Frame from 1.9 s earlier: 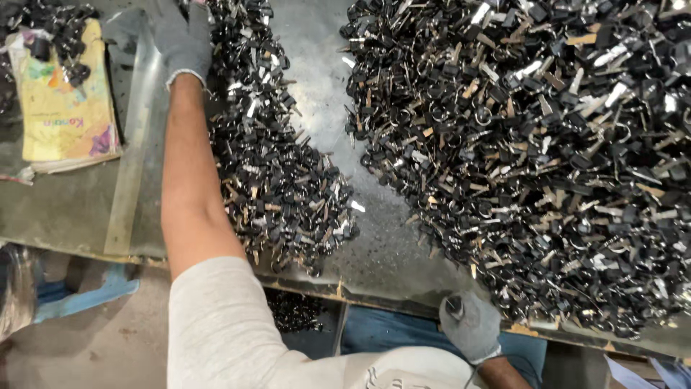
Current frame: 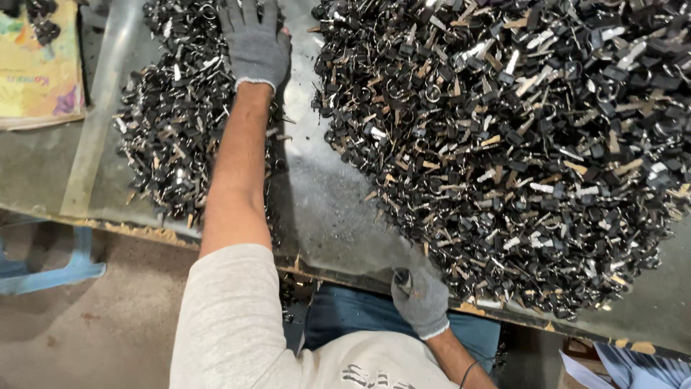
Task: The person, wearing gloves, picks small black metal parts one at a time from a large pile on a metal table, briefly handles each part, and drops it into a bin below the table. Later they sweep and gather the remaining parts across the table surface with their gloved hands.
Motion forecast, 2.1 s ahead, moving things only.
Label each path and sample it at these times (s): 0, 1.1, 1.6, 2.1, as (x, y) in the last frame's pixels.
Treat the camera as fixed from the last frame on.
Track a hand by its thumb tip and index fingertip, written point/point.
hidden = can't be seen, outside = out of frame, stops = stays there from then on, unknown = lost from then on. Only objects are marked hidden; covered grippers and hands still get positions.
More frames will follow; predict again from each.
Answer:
smaller pile of black-headed keys: (189, 113) hidden (196, 131) (192, 119)
small dark metal hand tool: (404, 282) (402, 279) (400, 259) (398, 259)
right hand: (397, 278)/(411, 250) (395, 275)/(404, 270) (392, 259)/(405, 235) (391, 261)/(406, 237)

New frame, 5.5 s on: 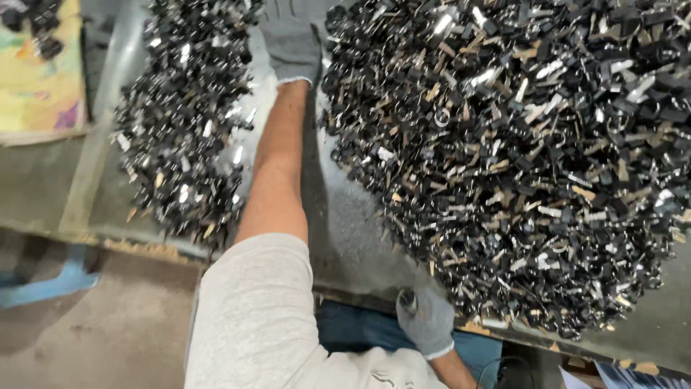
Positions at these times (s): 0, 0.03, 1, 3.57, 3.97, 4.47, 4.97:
smaller pile of black-headed keys: (189, 113) (189, 114) (185, 125) (182, 98) (172, 130) (169, 95) (187, 81)
small dark metal hand tool: (408, 300) (408, 297) (406, 269) (413, 295) (413, 270) (410, 271) (417, 285)
left hand: (307, 10)/outside (307, 21)/outside (259, 180)/(184, 139) (313, 15)/outside (301, 130)/(255, 106) (220, 142)/(144, 109) (188, 102)/(161, 79)
right hand: (402, 295)/(412, 285) (402, 294)/(413, 278) (399, 267)/(410, 244) (406, 288)/(416, 271) (403, 264)/(413, 253) (404, 267)/(417, 244) (410, 278)/(421, 254)

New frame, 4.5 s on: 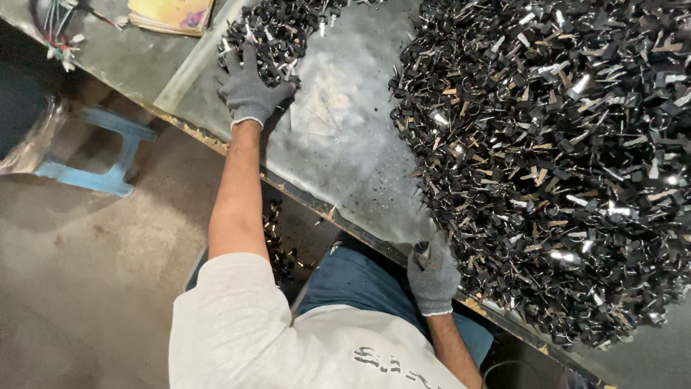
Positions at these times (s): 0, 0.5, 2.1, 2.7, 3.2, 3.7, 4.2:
smaller pile of black-headed keys: (272, 30) (289, 25) (289, 32) (303, 16) (304, 15) (319, 4) (313, 12)
small dark metal hand tool: (422, 254) (425, 268) (426, 273) (419, 281) (418, 277) (409, 282) (411, 280)
left hand: (294, 87)/(245, 38) (281, 44)/(268, 18) outside (296, 61)/outside (286, 66)/(267, 29) outside outside
right hand: (417, 249)/(437, 229) (419, 261)/(437, 238) (421, 264)/(436, 241) (416, 273)/(429, 255) (414, 275)/(423, 254) (404, 278)/(414, 272) (404, 278)/(416, 273)

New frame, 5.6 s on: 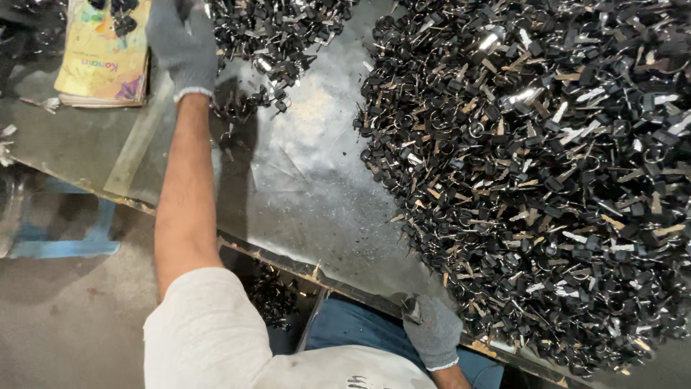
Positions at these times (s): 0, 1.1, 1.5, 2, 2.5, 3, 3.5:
smaller pile of black-headed keys: (272, 41) (276, 39) (278, 31) (281, 20) (284, 26) (273, 21) (280, 13)
left hand: (189, 22)/(177, 4) (276, 91)/(214, 19) (315, 76)/(254, 23) (278, 12)/outside outside (294, 62)/(267, 31) outside

